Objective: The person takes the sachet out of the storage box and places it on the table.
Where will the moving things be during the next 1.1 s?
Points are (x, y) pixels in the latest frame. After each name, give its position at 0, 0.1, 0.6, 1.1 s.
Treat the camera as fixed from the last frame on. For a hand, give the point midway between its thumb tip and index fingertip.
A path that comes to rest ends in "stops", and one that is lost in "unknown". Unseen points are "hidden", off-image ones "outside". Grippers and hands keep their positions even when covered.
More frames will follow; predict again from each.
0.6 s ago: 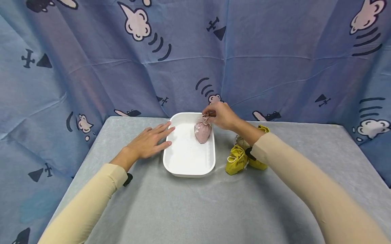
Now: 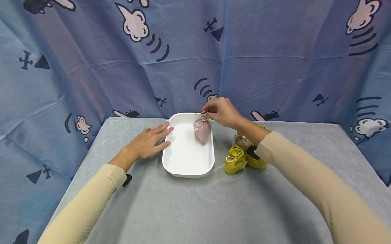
pink drawstring sachet: (202, 128) (203, 127) (209, 119) (218, 122)
right hand: (210, 114) (211, 113) (217, 104) (228, 106)

